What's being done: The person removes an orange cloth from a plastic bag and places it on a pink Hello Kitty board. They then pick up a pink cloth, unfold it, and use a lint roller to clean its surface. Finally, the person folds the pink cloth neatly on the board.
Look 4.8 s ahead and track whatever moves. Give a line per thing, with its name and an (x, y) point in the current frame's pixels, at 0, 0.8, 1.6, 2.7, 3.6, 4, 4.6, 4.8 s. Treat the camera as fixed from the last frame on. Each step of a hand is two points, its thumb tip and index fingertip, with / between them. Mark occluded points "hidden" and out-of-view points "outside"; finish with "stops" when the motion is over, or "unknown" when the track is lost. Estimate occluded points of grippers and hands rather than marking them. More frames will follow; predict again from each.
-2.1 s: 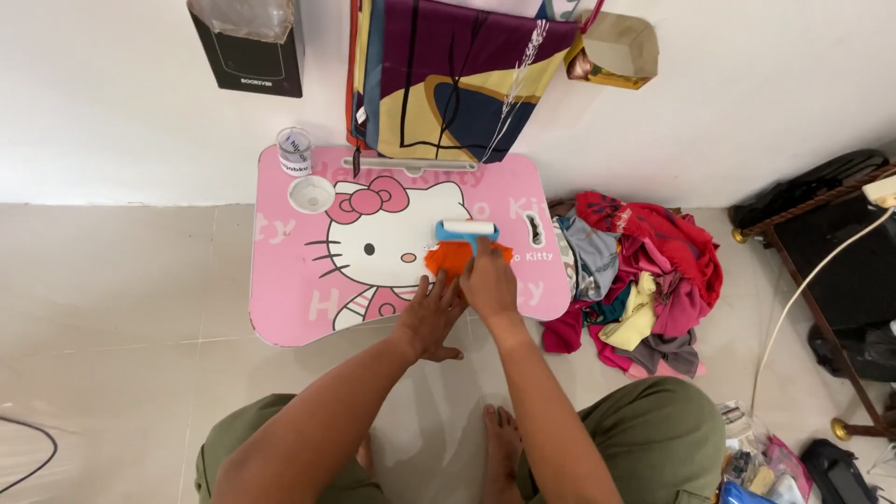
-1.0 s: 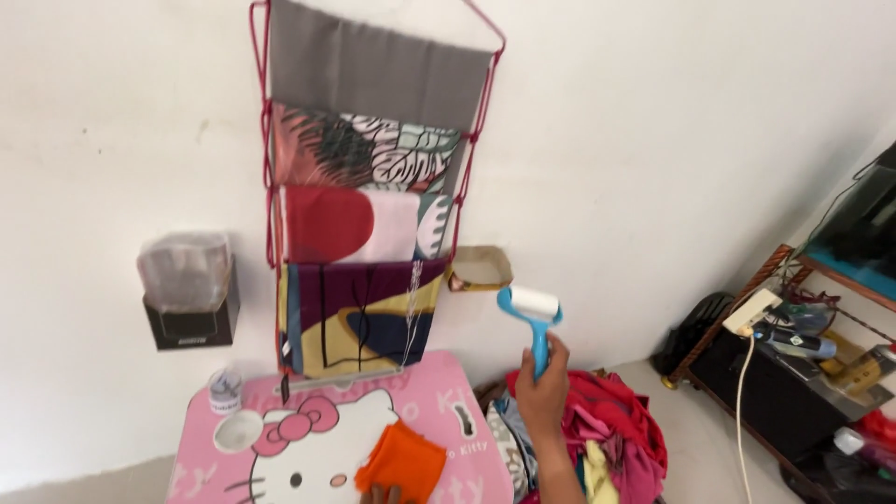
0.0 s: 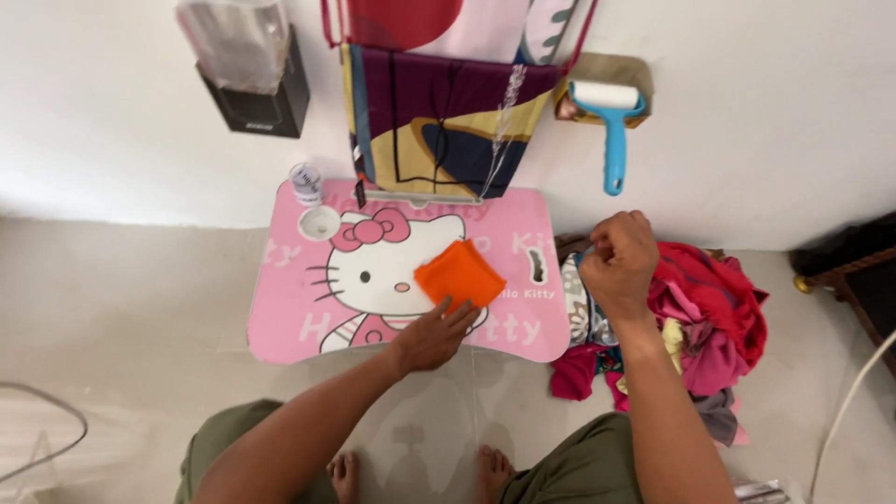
white hijabku label card: hidden hidden hidden (467, 228) (448, 256) (455, 246) stops
left hand: (455, 347)/(464, 326) (299, 165)/(296, 164) (295, 163)/(295, 159) (453, 226)/(456, 217) (436, 330)/(456, 314) (448, 326)/(469, 305) (426, 302)/(440, 283) (379, 214)/(379, 213)
right hand: (614, 248)/(594, 246) (532, 256)/(520, 248) (512, 246)/(503, 242) (475, 239)/(472, 229) (465, 253)/(458, 249) (472, 243)/(465, 238) (492, 235)/(485, 223) (509, 250)/(504, 231)

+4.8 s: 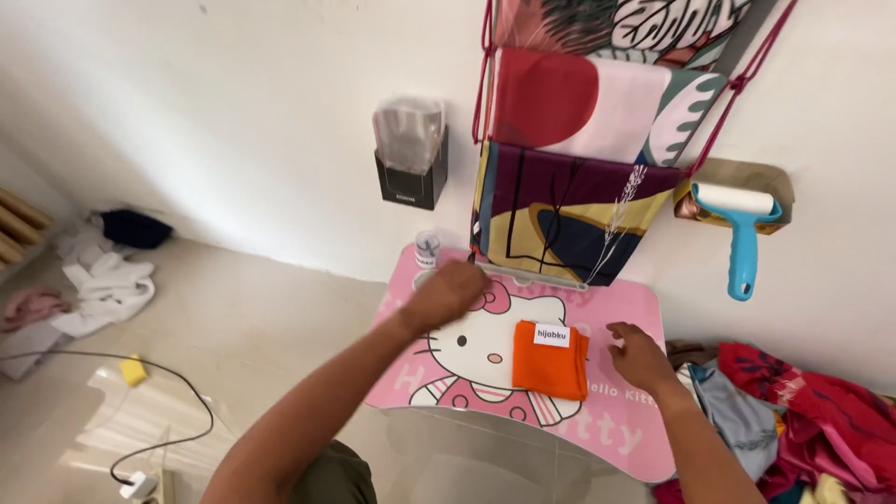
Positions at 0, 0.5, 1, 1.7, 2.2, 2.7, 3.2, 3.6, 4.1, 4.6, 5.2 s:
clear plastic bag: hidden hidden hidden hidden hidden (470, 119) (503, 344) (485, 326) (477, 321) (512, 273) (486, 322)
left hand: (488, 290)/(488, 288) (412, 121)/(402, 94) (493, 292)/(491, 289) (523, 374)/(526, 358) (421, 117)/(394, 76) (451, 112)/(464, 85) (503, 267)/(509, 257) (439, 253)/(441, 244) (410, 260)/(401, 254) (459, 276)/(445, 307) (474, 279)/(452, 302)
right hand: (613, 348)/(609, 327) (621, 358)/(623, 331) (580, 348)/(581, 323) (553, 342)/(552, 326) (575, 333)/(576, 312) (570, 311)/(581, 286) (538, 351)/(506, 312) (535, 362)/(545, 360) (540, 328)/(546, 320) (551, 304)/(563, 305) (516, 320)/(505, 306)

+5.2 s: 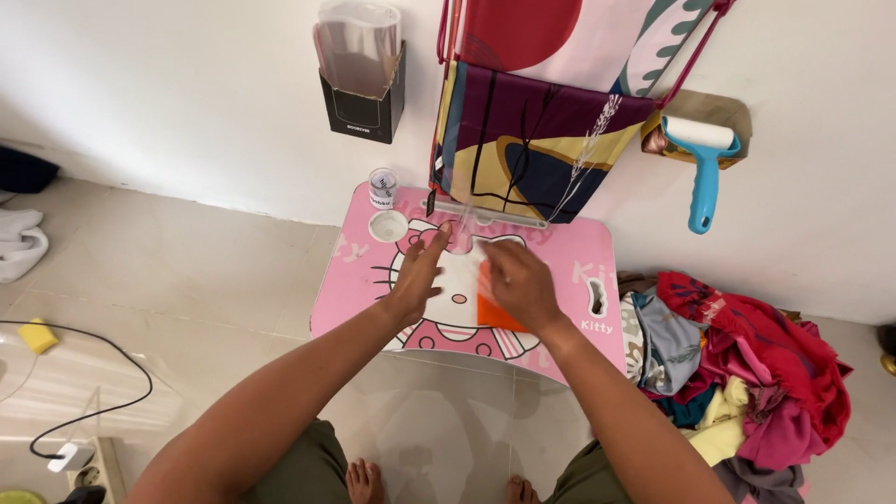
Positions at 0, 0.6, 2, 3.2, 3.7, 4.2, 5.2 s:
clear plastic bag: (459, 263) (437, 282) stops
left hand: (452, 219)/(422, 245) (397, 275)/(388, 263) (504, 336)/(515, 314) (518, 337)/(513, 319) (507, 333)/(506, 316) (501, 342)/(498, 325) (473, 316)/(476, 295)
right hand: (490, 260)/(479, 247) (515, 268)/(510, 253) (516, 296)/(521, 270) (518, 309)/(522, 298) (514, 315)/(518, 305) (500, 338)/(504, 280) (502, 326)/(488, 298)

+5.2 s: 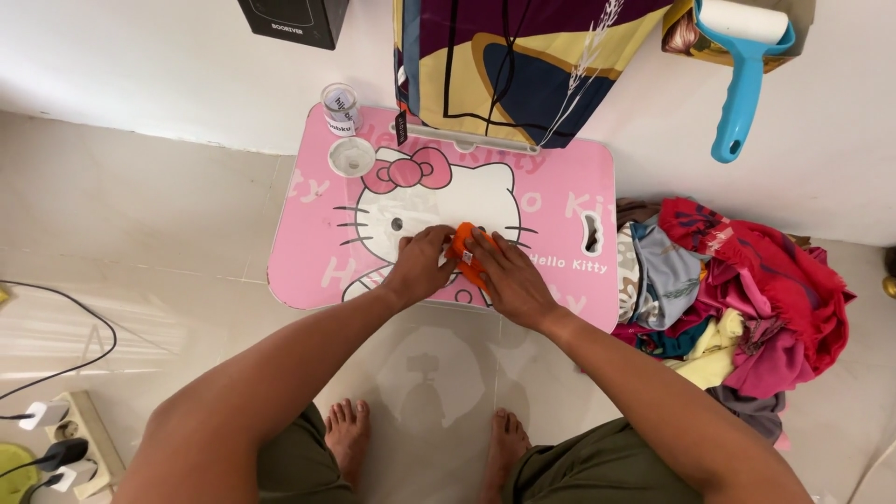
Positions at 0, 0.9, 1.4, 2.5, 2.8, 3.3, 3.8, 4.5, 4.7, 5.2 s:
folded orange cloth: (468, 255) (478, 275) (485, 292) (537, 218) (504, 229) (501, 221) (498, 231) (494, 219) (491, 221) (496, 217)
clear plastic bag: (417, 224) (398, 242) (304, 212) (419, 129) (407, 123) (442, 131) (461, 149) (454, 149) (448, 141) (463, 164)
left hand: (452, 259)/(455, 235) (388, 268)/(358, 227) (347, 247)/(277, 230) (400, 133)/(388, 129) (403, 132)/(394, 129) (459, 161)/(439, 137) (493, 190)/(476, 167) (508, 203)/(487, 180) (483, 167)/(469, 157) (502, 197)/(491, 202)
right hand: (483, 272)/(467, 241) (493, 305)/(467, 287) (508, 315)/(482, 290) (550, 218)/(572, 164) (509, 225)/(527, 177) (507, 211)/(510, 175) (504, 224)/(515, 194) (499, 227)/(514, 196) (494, 230)/(505, 201) (502, 227)/(517, 195)

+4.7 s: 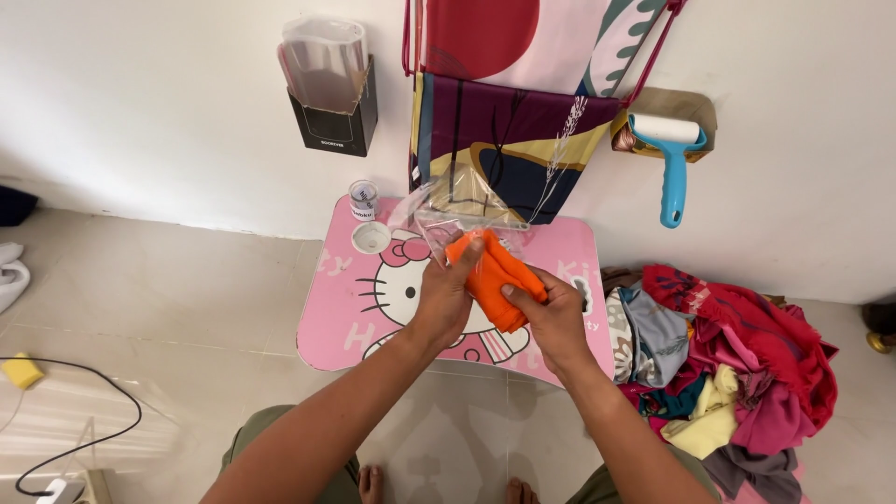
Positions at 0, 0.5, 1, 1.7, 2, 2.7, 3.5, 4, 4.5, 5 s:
folded orange cloth: (496, 279) (500, 274) (498, 267) (483, 264) (477, 254) (475, 244) (491, 242) (476, 250) (459, 234) (465, 242)
clear plastic bag: (459, 218) (471, 235) (464, 243) (461, 247) (470, 249) (484, 244) (504, 246) (490, 259) (477, 248) (483, 255)
left hand: (488, 235)/(476, 230) (503, 258)/(495, 263) (525, 275)/(509, 265) (482, 235)/(476, 232) (495, 243)/(492, 243) (503, 248)/(506, 247) (536, 273)/(520, 243) (447, 222)/(480, 228) (430, 213)/(468, 208) (437, 217)/(475, 214)
right hand: (499, 285)/(506, 263) (506, 281)/(515, 257) (511, 284)/(506, 271) (494, 303)/(491, 259) (512, 292)/(494, 268) (514, 299)/(512, 294) (519, 282)/(521, 278) (508, 304)/(508, 279) (516, 301)/(498, 274) (511, 314)/(480, 270)

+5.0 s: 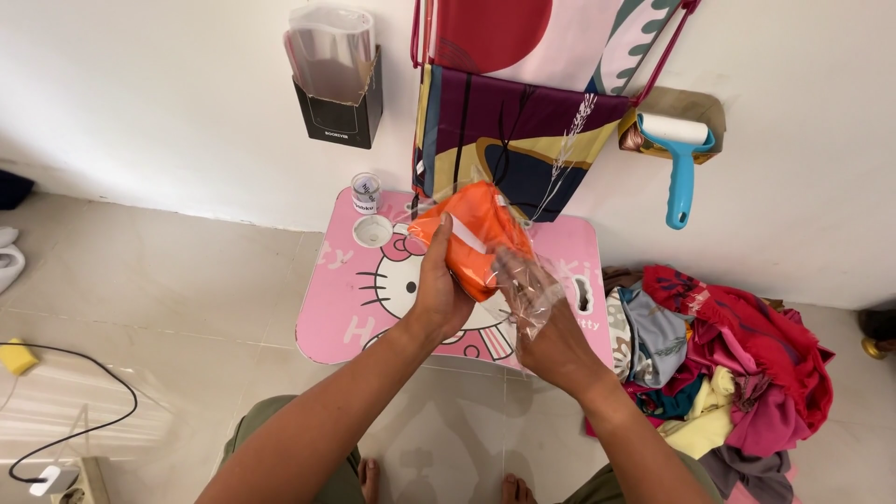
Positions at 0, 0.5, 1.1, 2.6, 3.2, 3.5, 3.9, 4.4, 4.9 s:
folded orange cloth: (472, 238) (483, 238) (487, 237) (497, 238) (494, 234) (498, 236) (491, 242) stops
white hijabku label card: (468, 235) (476, 233) (501, 250) (523, 227) (529, 226) (536, 231) (519, 228) (514, 235) (516, 235)
clear plastic bag: (490, 252) (496, 254) (500, 253) (513, 256) (512, 254) (511, 253) (510, 267) stops
left hand: (444, 212)/(483, 210) (475, 249)/(482, 238) (479, 240)/(493, 245) (515, 244)/(520, 232) (521, 249)/(522, 223) (519, 271)/(523, 246) (516, 264)/(519, 255) (480, 220)/(519, 223) (510, 231)/(522, 235)
right hand: (516, 312)/(486, 267) (505, 323)/(493, 254) (513, 327)/(504, 248) (527, 297)/(510, 250) (529, 314)/(512, 245) (532, 293)/(515, 236) (496, 307)/(504, 242) (494, 308)/(479, 280) (506, 311)/(484, 272)

